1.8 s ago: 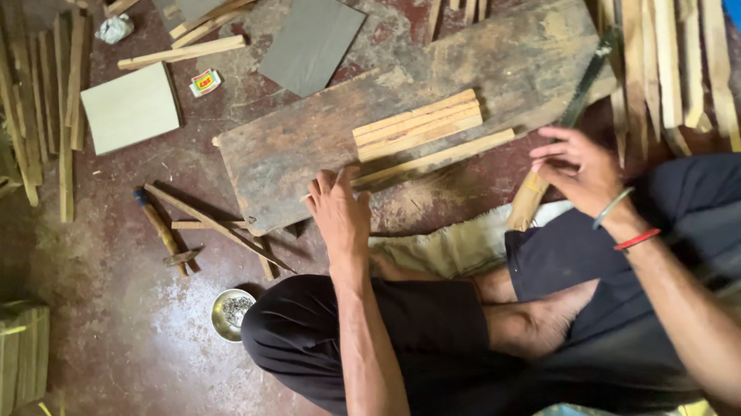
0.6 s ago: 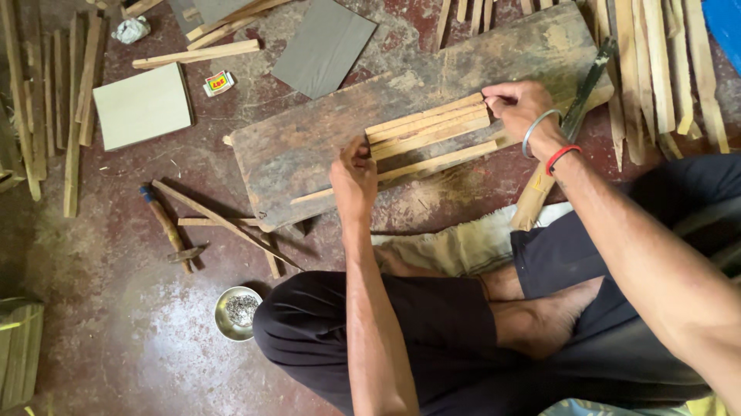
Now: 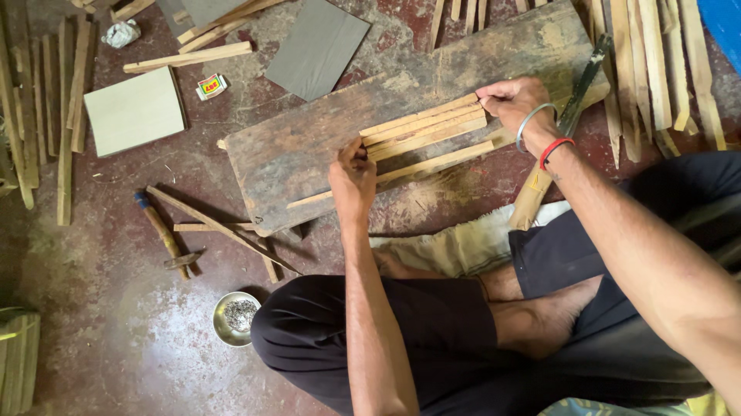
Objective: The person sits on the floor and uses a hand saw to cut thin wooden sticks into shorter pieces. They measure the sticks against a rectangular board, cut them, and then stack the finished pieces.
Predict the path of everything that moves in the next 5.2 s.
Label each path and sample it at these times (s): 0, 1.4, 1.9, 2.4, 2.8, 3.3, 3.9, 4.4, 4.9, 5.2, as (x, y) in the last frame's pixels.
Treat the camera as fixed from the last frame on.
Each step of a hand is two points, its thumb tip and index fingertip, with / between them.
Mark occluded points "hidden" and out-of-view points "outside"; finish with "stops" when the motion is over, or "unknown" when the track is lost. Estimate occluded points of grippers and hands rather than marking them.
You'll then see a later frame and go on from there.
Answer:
gray rectangular board: (317, 49) (317, 49) (317, 49) (310, 40) (388, 117) (423, 218) (494, 214) (509, 206) (514, 213) (513, 214)
short wooden stick: (428, 139) (428, 139) (428, 139) (428, 139) (428, 139) (428, 139) (517, 229) (517, 238) (514, 251) (509, 249)
left hand: (362, 164)/(357, 138) (364, 165)/(350, 136) (362, 149)/(341, 119) (352, 138)/(327, 108) (344, 174)/(336, 161) (390, 271)/(383, 257) (435, 259)/(452, 243) (454, 254)/(472, 242) (456, 258)/(477, 250) (458, 255)/(476, 249)
right hand: (489, 104)/(486, 93) (492, 94)/(486, 75) (370, 40)/(379, 43) (357, 32)/(363, 33) (460, 101)/(458, 94) (539, 161)/(523, 145) (583, 227)/(573, 211) (580, 227)/(569, 212) stops

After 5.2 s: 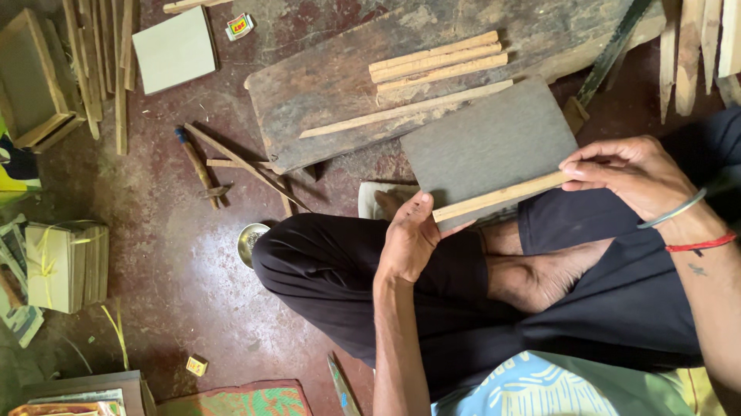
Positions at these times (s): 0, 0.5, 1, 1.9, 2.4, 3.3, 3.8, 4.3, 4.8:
gray rectangular board: (489, 154) (490, 153) (494, 157) (495, 160) (496, 159) (505, 219) (507, 227) (503, 232) (492, 236)
short wooden stick: (502, 196) (506, 201) (507, 203) (494, 196) (494, 195) (502, 184) (507, 190) (504, 194) (485, 200)
left hand: (427, 193)/(451, 189) (442, 205)/(452, 178) (442, 207)/(434, 172) (427, 197)/(436, 176) (423, 200)/(434, 181) (454, 206)/(447, 193) (451, 213)/(447, 203) (446, 214)/(444, 206) (436, 212)/(436, 209)
right hand: (576, 170)/(566, 163) (578, 170)/(568, 165) (576, 171)/(565, 165) (587, 149)/(559, 161) (578, 189)/(564, 152) (577, 172)/(574, 160) (581, 179)/(578, 163) (575, 185)/(574, 167) (573, 201)/(567, 178)

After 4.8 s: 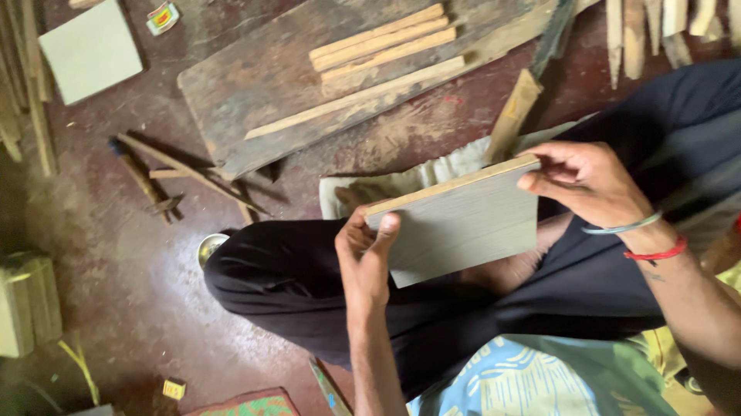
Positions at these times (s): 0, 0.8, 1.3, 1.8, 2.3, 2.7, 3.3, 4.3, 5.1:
gray rectangular board: (460, 228) (465, 227) (473, 215) (472, 227) (471, 230) (472, 232) (471, 229) (468, 228) (487, 211)
short wooden stick: (452, 186) (451, 186) (454, 176) (470, 187) (452, 188) (450, 191) (464, 184) (459, 185) (477, 186)
left hand: (398, 213)/(398, 208) (398, 208)/(399, 207) (398, 201)/(401, 199) (419, 213)/(417, 216) (400, 215)/(401, 215) (399, 215)/(399, 215) (407, 213)/(409, 216) (406, 210)/(405, 210) (412, 216)/(408, 202)
right hand: (536, 183)/(528, 158) (518, 178)/(515, 165) (527, 186)/(526, 177) (532, 173)/(525, 154) (534, 190)/(533, 172) (519, 190)/(516, 173) (529, 181)/(529, 166) (522, 178)/(522, 168) (545, 178)/(547, 147)

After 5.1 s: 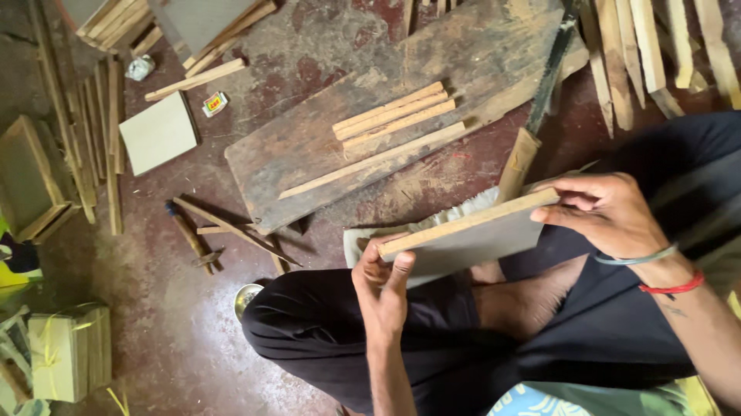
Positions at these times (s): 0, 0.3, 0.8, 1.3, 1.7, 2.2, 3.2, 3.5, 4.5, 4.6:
gray rectangular board: (475, 246) (469, 240) (386, 224) (237, 62) (333, 35) (441, 32) stops
short wooden stick: (469, 223) (476, 225) (467, 168) (489, 129) (496, 138) (508, 139) (502, 146) (492, 118) (395, 124) (394, 124)
bunch of three short wooden sticks: (394, 116) (394, 116) (394, 116) (394, 116) (394, 116) (394, 116) (266, 146) (257, 165) stops
left hand: (410, 253)/(407, 239) (418, 254)/(414, 240) (368, 217)/(358, 181) (263, 108)/(266, 101) (345, 80)/(347, 70) (401, 97)/(386, 62) (273, 156)/(251, 142) (349, 152)/(343, 140) (364, 154)/(356, 133) (364, 155)/(356, 134)
right hand: (531, 214)/(531, 186) (546, 223)/(539, 195) (529, 200)/(520, 188) (530, 170)/(513, 178) (522, 187)/(506, 196) (534, 186)/(516, 197) (530, 192)/(511, 198) (512, 165)/(503, 163) (446, 116)/(430, 94) (448, 112)/(435, 92)

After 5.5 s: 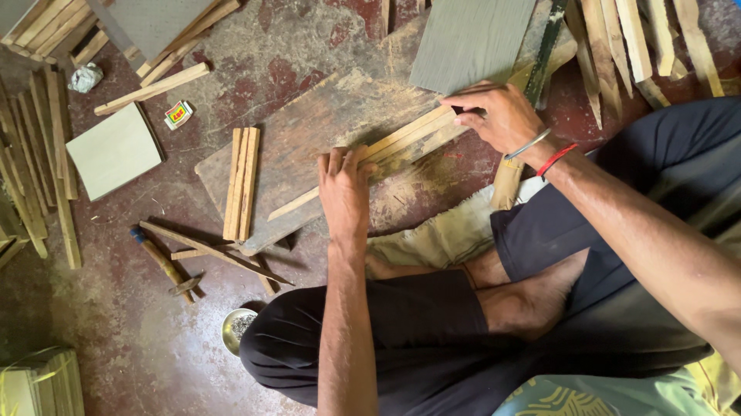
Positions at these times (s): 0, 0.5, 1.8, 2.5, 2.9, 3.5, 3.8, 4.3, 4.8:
short wooden stick: (402, 134) (405, 134) (410, 125) (410, 123) (419, 119) (404, 128) (405, 127) (398, 128) (394, 166)
long thin wooden stick: (366, 166) (369, 165) (375, 157) (376, 156) (381, 152) (377, 159) (381, 153) (365, 155) (364, 111)
left hand: (365, 166)/(361, 148) (368, 164)/(362, 145) (376, 156)/(369, 139) (379, 156)/(370, 139) (384, 153)/(376, 135) (368, 171)/(353, 147) (366, 175)/(352, 155) (356, 165)/(344, 144) (436, 191)/(396, 171)
right hand: (461, 119)/(448, 100) (455, 117)/(442, 101) (464, 106)/(450, 90) (466, 102)/(452, 87) (466, 113)/(452, 85) (473, 99)/(454, 82) (461, 103)/(446, 85) (480, 109)/(468, 91) (457, 234)/(441, 212)

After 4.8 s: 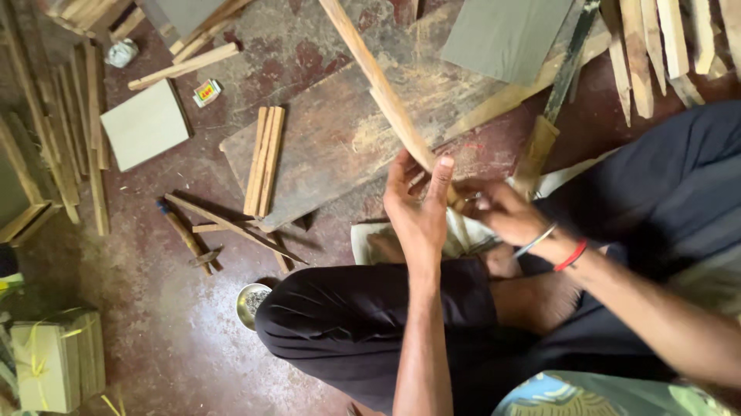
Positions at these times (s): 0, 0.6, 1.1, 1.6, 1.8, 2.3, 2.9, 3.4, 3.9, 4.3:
short wooden stick: (408, 142) (390, 124) (393, 134) stops
long thin wooden stick: (382, 87) (422, 89) (431, 103) (432, 97) stops
left hand: (445, 164)/(408, 145) (385, 143)/(382, 123) (382, 139)/(382, 127) (389, 139)/(384, 117) (389, 139)/(384, 118) (374, 146)/(360, 123) (344, 167)/(337, 159) stops
right hand: (465, 214)/(451, 192) (448, 188)/(439, 167) (437, 118)/(427, 101) (426, 109)/(416, 100) (433, 106)/(419, 93) (444, 107)/(434, 94) (436, 108)/(426, 96) stops

